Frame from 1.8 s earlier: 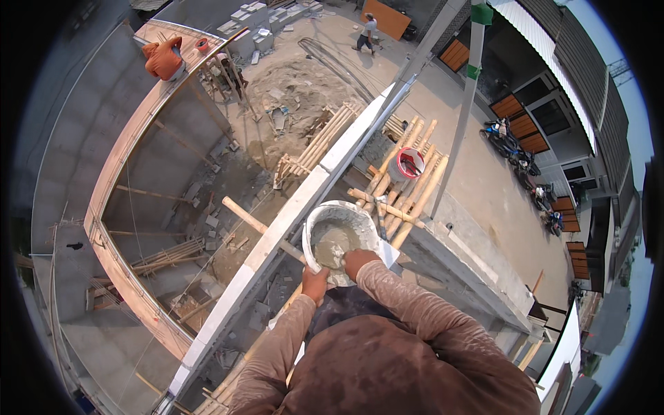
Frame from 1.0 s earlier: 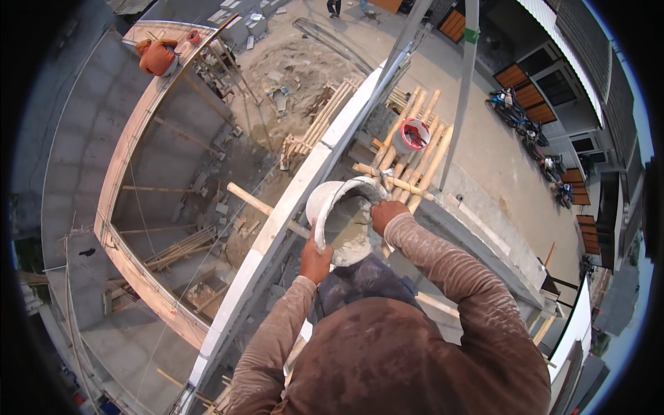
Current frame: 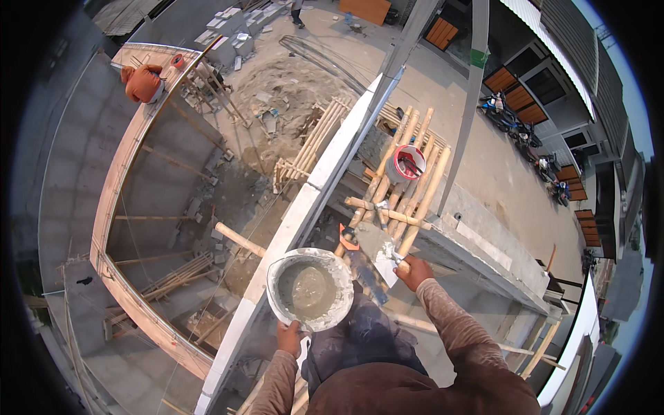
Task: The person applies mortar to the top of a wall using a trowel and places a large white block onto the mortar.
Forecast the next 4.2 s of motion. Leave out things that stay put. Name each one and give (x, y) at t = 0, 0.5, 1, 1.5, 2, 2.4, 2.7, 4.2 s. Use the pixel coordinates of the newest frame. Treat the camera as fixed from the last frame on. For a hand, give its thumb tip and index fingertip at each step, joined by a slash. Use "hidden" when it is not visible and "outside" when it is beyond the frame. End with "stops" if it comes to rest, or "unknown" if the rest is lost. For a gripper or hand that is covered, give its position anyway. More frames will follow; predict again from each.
white mortar bucket: (310, 289) (287, 325) (292, 320) (295, 326) (303, 322) (327, 294) (344, 267) (323, 294)
wooden-handled trowel: (382, 249) (359, 159) (360, 130) (347, 159) (348, 173) (387, 236) (362, 254) (370, 181)
left hand: (298, 321)/(292, 312) (293, 360)/(285, 353) (294, 363)/(291, 361) (300, 365)/(295, 363) (307, 362)/(301, 358) (318, 326)/(313, 316) (336, 299)/(320, 279) (313, 325)/(308, 315)
right hand: (394, 271)/(402, 264) (364, 179)/(370, 180) (359, 129)/(353, 134) (350, 169)/(343, 175) (360, 187)/(354, 193) (397, 260)/(399, 259) (381, 272)/(382, 266) (388, 195)/(387, 188)

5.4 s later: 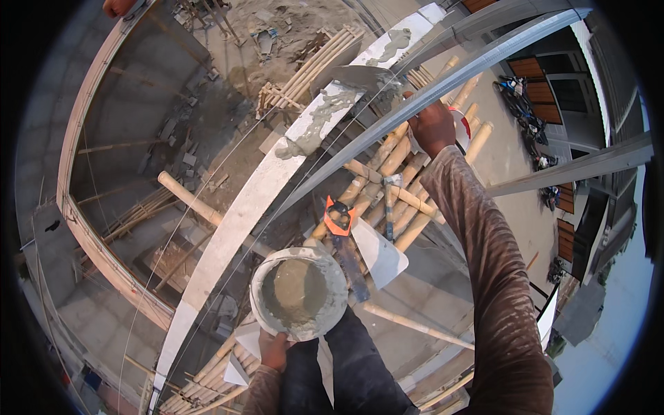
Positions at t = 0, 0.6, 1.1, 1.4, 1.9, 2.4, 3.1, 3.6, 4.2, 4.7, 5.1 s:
white mortar bucket: (299, 294) (311, 290) (307, 287) (309, 284) (332, 271) (323, 272) (291, 282) (293, 297) (305, 291) stops
wooden-handled trowel: (368, 81) (390, 91) (346, 123) (383, 111) (356, 266) (325, 294) (351, 235) (387, 82) (390, 52) (371, 135) (369, 87)
left hand: (285, 334)/(278, 318) (294, 328)/(287, 311) (293, 326)/(286, 311) (294, 325)/(288, 310) (314, 317)/(297, 288) (310, 318)/(295, 292) (276, 324)/(268, 308) (280, 335)/(273, 319) (293, 331)/(285, 315) stops
right hand: (409, 110)/(410, 101) (407, 119)/(414, 116) (384, 142)/(386, 131) (407, 140)/(412, 135) (388, 287)/(393, 279) (351, 308)/(352, 298) (369, 274)/(376, 262) (395, 117)/(392, 119) (388, 70)/(381, 85) (391, 172)/(398, 159) (367, 131)/(378, 117)

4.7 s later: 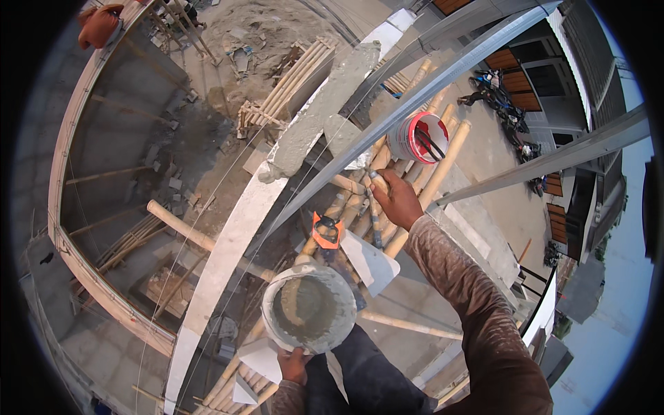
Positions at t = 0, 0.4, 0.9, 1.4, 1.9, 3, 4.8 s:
white mortar bucket: (309, 309) (305, 306) (306, 306) (310, 305) (319, 286) (281, 323) (337, 282)
wooden-handled trowel: (351, 148) (344, 101) (361, 106) (382, 209) (337, 273) (261, 252) (350, 295)
left hand: (300, 348)/(292, 332) (298, 345)/(289, 330) (299, 345)/(290, 330) (304, 345)/(295, 330) (313, 331)/(287, 303) (276, 357)/(267, 344) (312, 318)/(308, 300)
right hand: (373, 183)/(378, 170) (347, 145)/(356, 129) (361, 164)/(370, 147) (392, 246)/(395, 229) (354, 296)/(356, 289) (275, 270)/(263, 275) (356, 329)/(360, 319)

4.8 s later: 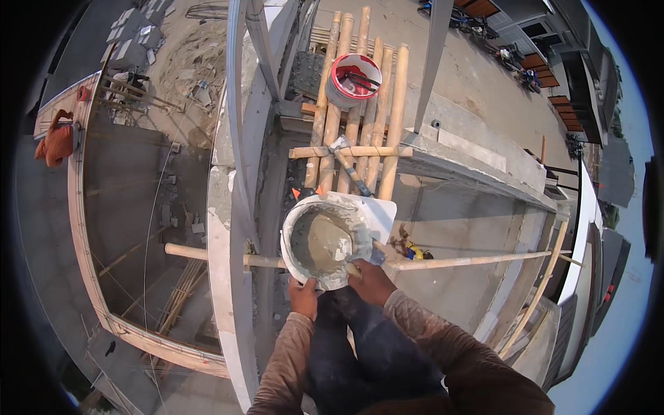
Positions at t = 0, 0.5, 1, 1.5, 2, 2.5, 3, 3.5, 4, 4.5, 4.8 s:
white mortar bucket: (327, 241) (353, 220) (326, 219) (310, 233) (309, 233) (316, 226) (317, 225) (362, 175) (370, 137) (378, 134) (378, 134)
wooden-handled trowel: (336, 247) (365, 224) (349, 238) (325, 50) (304, 35) (305, 23) (354, 112) (391, 172) (377, 151) stops
left hand: (315, 281)/(308, 266) (335, 260)/(322, 233) (311, 262)/(304, 247) (300, 275)/(291, 260) (304, 278)/(296, 264) (308, 270)/(301, 255) (313, 269)/(303, 256) (347, 202)/(343, 192) (358, 152)/(355, 149) (331, 236)/(334, 236) (300, 308)/(305, 308)
right hand: (353, 277)/(357, 267) (367, 256)/(369, 243) (383, 251)/(379, 260) (337, 82)/(335, 70) (334, 66)/(322, 50) (327, 46)/(308, 32) (365, 147)/(366, 125) (389, 205)/(386, 200) (372, 243)/(379, 235) (346, 328)/(352, 303) (357, 310)/(359, 288)

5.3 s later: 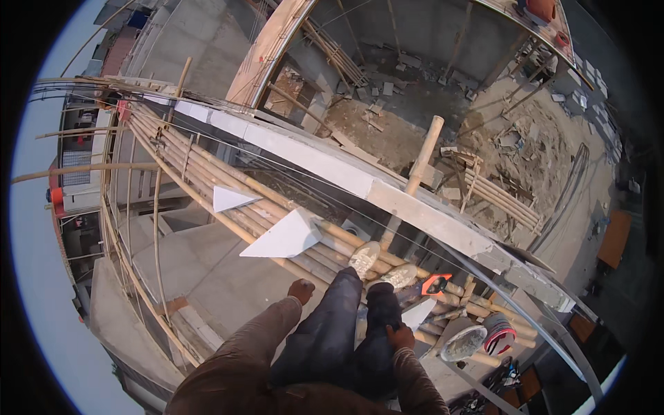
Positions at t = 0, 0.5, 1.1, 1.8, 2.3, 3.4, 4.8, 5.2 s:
large tapered white block: (286, 237) (286, 237) (287, 244) (285, 244) (232, 263) (293, 293) (558, 281) (552, 285)
left hand: (313, 286)/(312, 290) (305, 282)/(314, 286) (280, 258)/(292, 258) (279, 256)/(288, 256) (245, 269)/(242, 283) (201, 303)/(205, 277) (555, 306)/(578, 262) (549, 303)/(572, 264)
right hand: (386, 328)/(401, 323) (423, 323)/(435, 313) (408, 291)/(415, 289) (415, 293)/(420, 292) (364, 308)/(373, 291) (259, 358)/(292, 295) (375, 383)/(373, 368) (375, 380)/(371, 364)

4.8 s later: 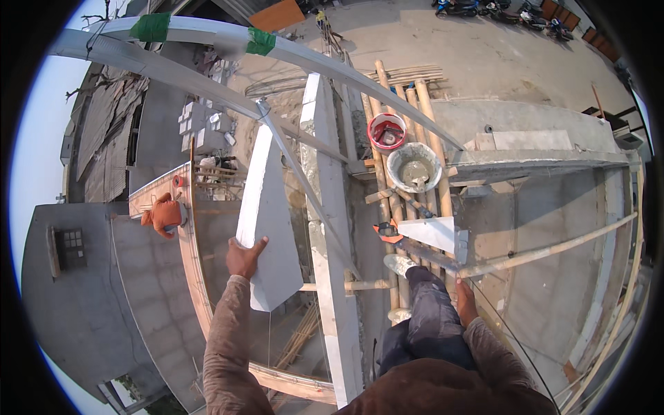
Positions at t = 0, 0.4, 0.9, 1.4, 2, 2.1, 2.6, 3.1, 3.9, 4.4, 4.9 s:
large tapered white block: (268, 223) (278, 212) (293, 193) (300, 195) (302, 195) (303, 195) (303, 193) (303, 193) (299, 213) stops
left hand: (267, 240)/(241, 241) (278, 227)/(251, 227) (296, 207)/(267, 209) (303, 206)/(276, 207) (304, 208)/(278, 205) (304, 207)/(278, 204) (303, 205)/(279, 203) (303, 208)/(280, 205) (351, 282)/(336, 279) (331, 236)/(317, 236) (326, 238)/(304, 239)
right hand: (459, 281)/(453, 281) (458, 280)/(453, 281) (464, 295)/(459, 298) (460, 295)/(459, 299) (454, 297)/(453, 301) (453, 298)/(453, 302) (449, 301)/(449, 304) (447, 300)/(446, 304) (417, 286)/(426, 277) (374, 268)/(378, 255) (357, 218)/(357, 205)

